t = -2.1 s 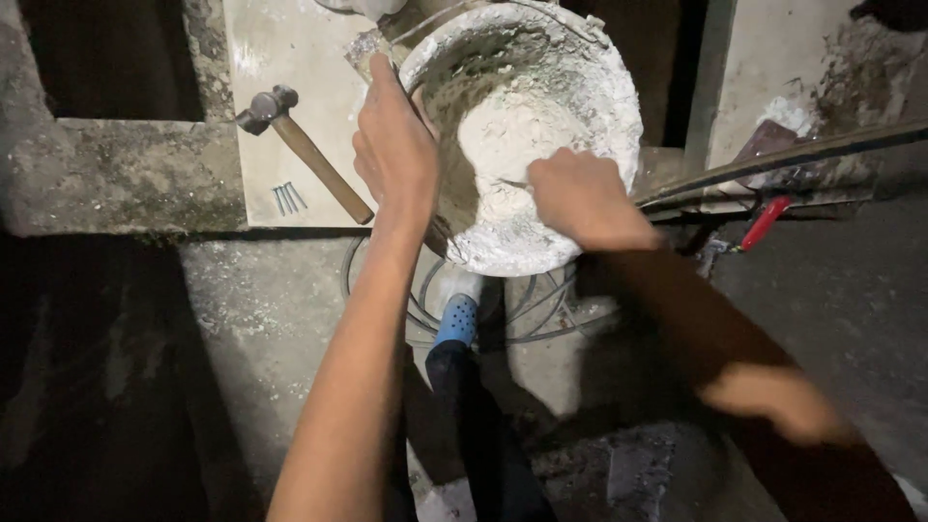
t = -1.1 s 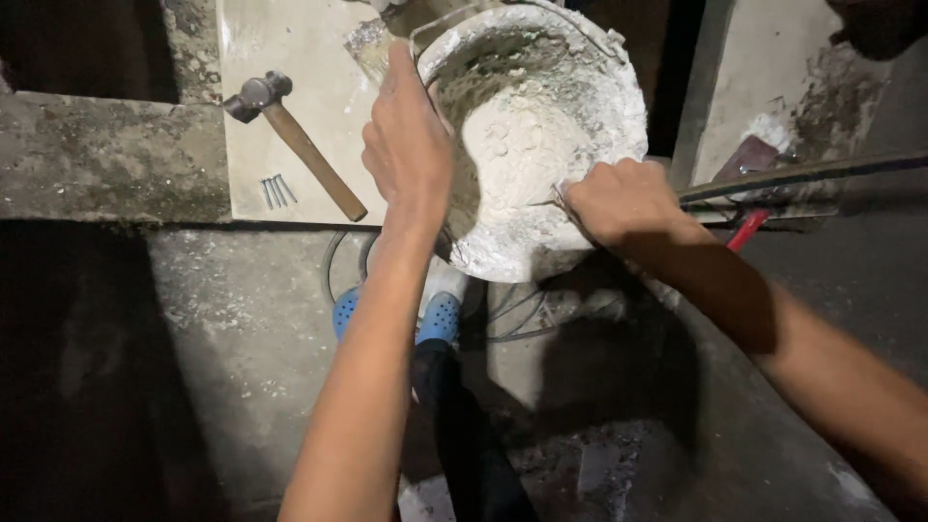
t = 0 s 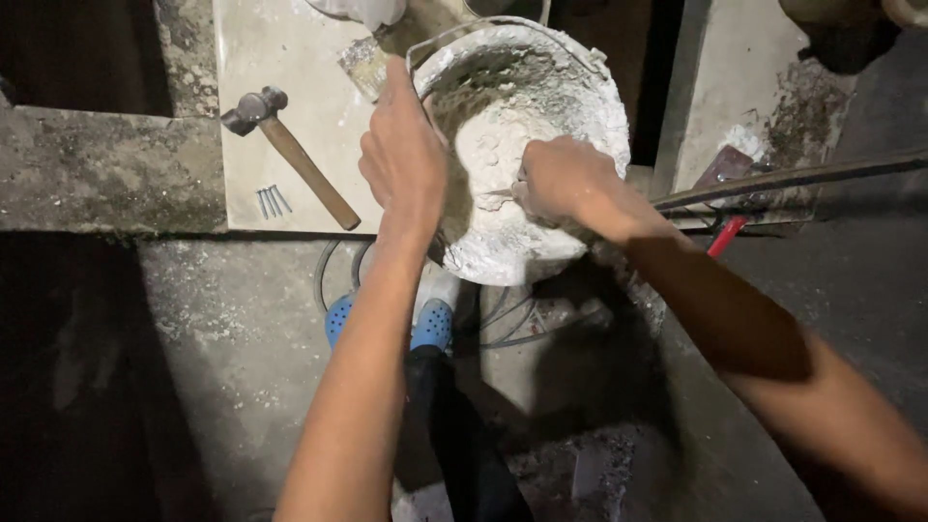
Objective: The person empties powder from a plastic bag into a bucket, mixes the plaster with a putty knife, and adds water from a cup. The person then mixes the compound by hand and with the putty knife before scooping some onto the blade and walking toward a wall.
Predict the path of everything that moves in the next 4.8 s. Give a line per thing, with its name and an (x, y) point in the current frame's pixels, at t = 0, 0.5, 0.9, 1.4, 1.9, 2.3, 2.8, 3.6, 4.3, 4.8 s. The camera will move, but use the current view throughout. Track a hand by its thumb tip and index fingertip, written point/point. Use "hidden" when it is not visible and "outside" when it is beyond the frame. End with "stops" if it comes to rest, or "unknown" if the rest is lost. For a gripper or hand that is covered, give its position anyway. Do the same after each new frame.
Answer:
plaster-coated putty knife: (510, 193) (503, 203) (517, 174) (528, 184) (496, 155) (512, 199) (499, 179) (517, 207) (536, 203) (519, 184)
left hand: (425, 99)/(396, 57) (425, 105)/(396, 66) (423, 101)/(397, 65) (425, 100)/(397, 60) (424, 102)/(401, 61) (420, 102)/(416, 75) stops
right hand: (521, 198)/(537, 193) (524, 192)/(525, 191) (530, 184)/(548, 186) (535, 198)/(547, 198) (514, 182)/(512, 170) (532, 219)/(529, 200) (520, 197)/(512, 181) (542, 218)/(527, 201) (573, 203)/(570, 202) (553, 197)/(544, 195)

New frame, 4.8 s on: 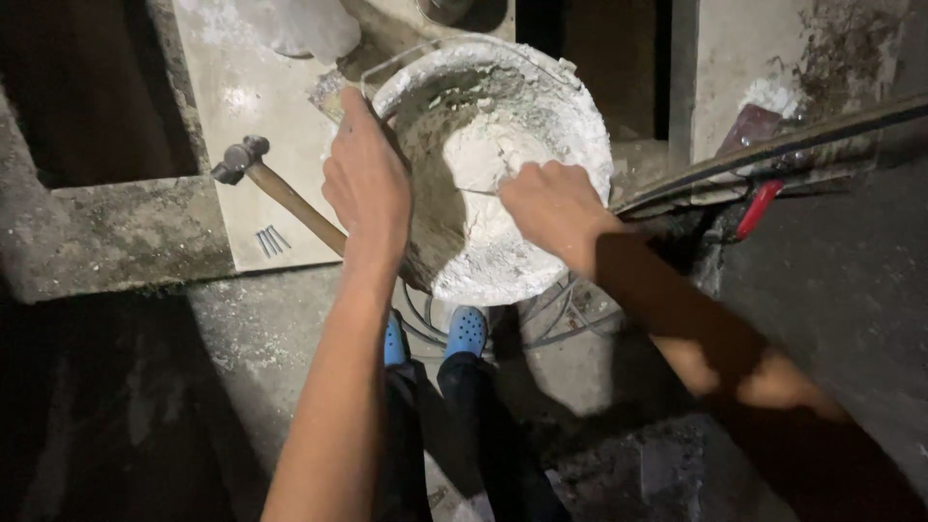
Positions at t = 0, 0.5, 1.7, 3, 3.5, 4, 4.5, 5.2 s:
plaster-coated putty knife: (493, 191) (494, 172) (513, 196) (514, 183) (506, 226) (522, 224) (506, 226) (505, 183)
left hand: (366, 130)/(357, 100) (366, 128)/(357, 108) (368, 133)/(351, 104) (367, 134)/(355, 108) (384, 125)/(352, 96) (369, 131)/(355, 101) (369, 128)/(356, 102) (382, 120)/(357, 105)
right hand: (530, 200)/(523, 199) (523, 191)/(526, 190) (522, 213)/(538, 222) (522, 201)/(533, 189) (538, 220)/(536, 220) (549, 217)/(548, 218) (537, 211)/(536, 213) (528, 168)/(526, 162)

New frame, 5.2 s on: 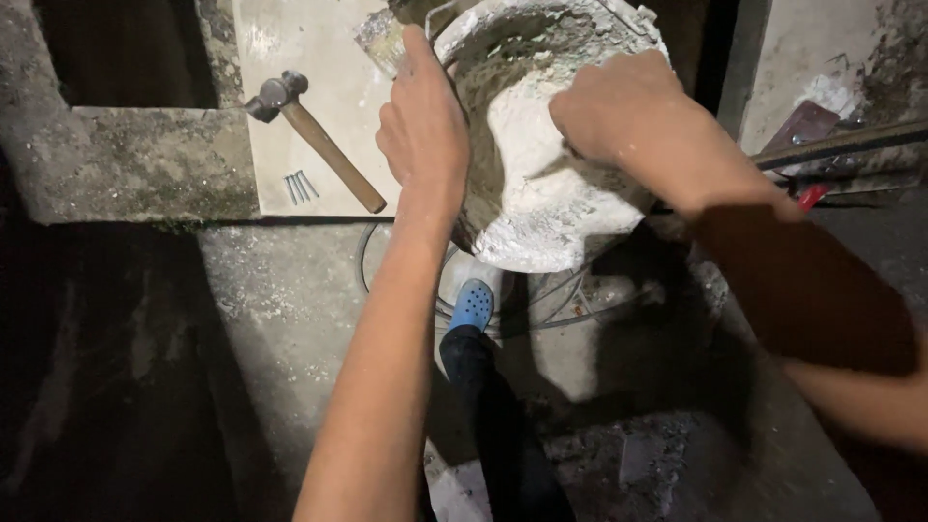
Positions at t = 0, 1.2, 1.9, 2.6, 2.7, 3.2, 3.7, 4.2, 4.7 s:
plaster-coated putty knife: (560, 154) (538, 169) (548, 191) (538, 181) (543, 177) (566, 183) (572, 187) (547, 164) (542, 175)
right hand: (588, 140)/(585, 134) (560, 151)/(560, 148) (565, 203)/(596, 215) (569, 196)/(585, 196) (568, 198)/(582, 197) (588, 204)/(612, 201) (612, 201)/(613, 193) (571, 170)/(562, 154) (580, 166)/(578, 153)

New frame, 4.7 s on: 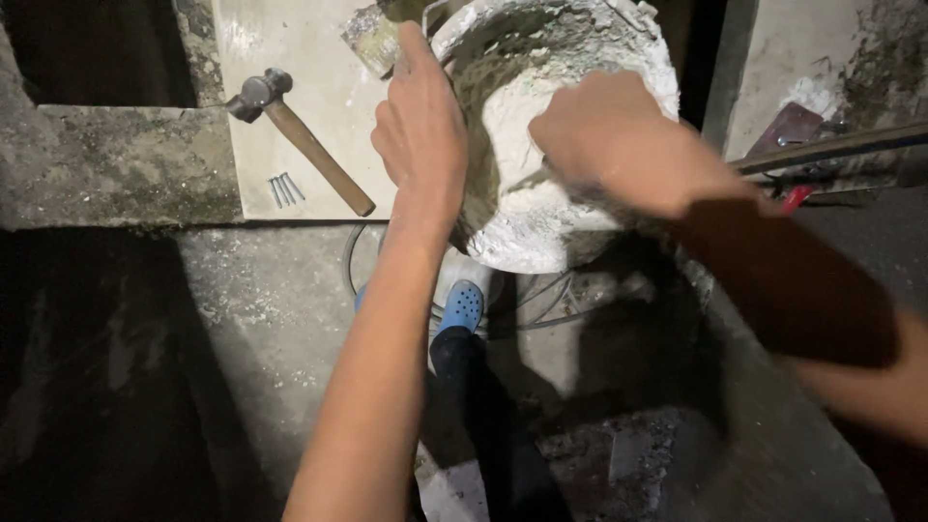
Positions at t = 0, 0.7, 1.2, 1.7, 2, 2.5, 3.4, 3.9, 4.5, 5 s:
plaster-coated putty knife: (538, 175) (531, 178) (529, 181) (530, 151) (541, 149) (546, 136) (544, 141) (556, 135) (625, 237) (762, 348)
plaster-crusted bucket: (551, 128) (554, 129) (551, 133) (556, 131) (552, 129) (555, 131) (556, 130) (549, 133) (541, 138) (683, 171)
left hand: (427, 84)/(415, 51) (429, 80)/(415, 47) (432, 74)/(414, 50) (431, 80)/(417, 53) (424, 82)/(414, 52) (442, 67)/(418, 49) (437, 71)/(420, 42) (430, 78)/(417, 48) (446, 81)/(420, 53) (510, 252)/(505, 211)
right hand: (577, 167)/(574, 153) (570, 170)/(566, 162) (559, 188)/(569, 176) (553, 146)/(563, 138) (556, 151)/(579, 143) (572, 152)/(591, 149) (564, 150)/(586, 140) (572, 155)/(601, 156) (634, 276)/(616, 254) (782, 422)/(728, 405)

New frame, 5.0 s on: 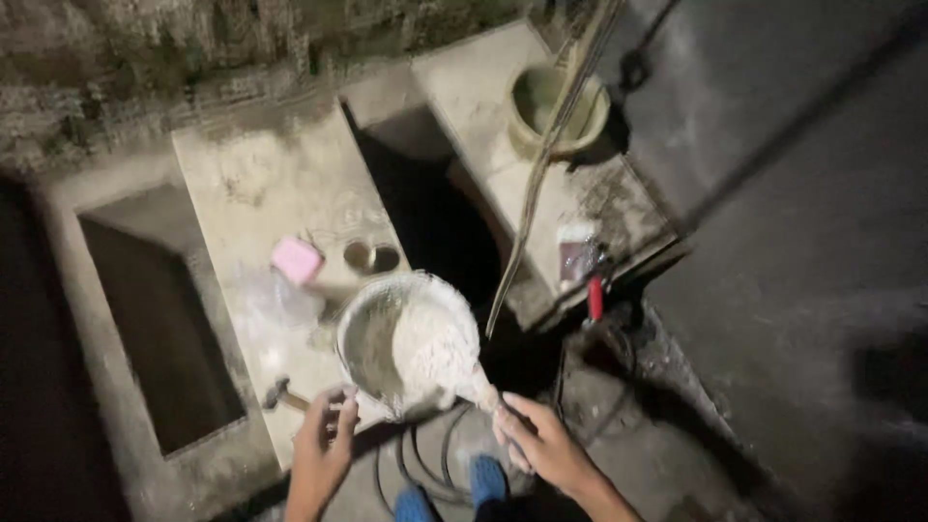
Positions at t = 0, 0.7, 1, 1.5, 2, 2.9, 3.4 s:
plaster-coated putty knife: (480, 389) (738, 386) outside outside outside hidden hidden
left hand: (346, 402)/(349, 389) (434, 239)/(472, 244) (594, 304)/(620, 287) outside outside unknown
right hand: (501, 416)/(493, 422) (759, 494)/(788, 467) outside outside unknown

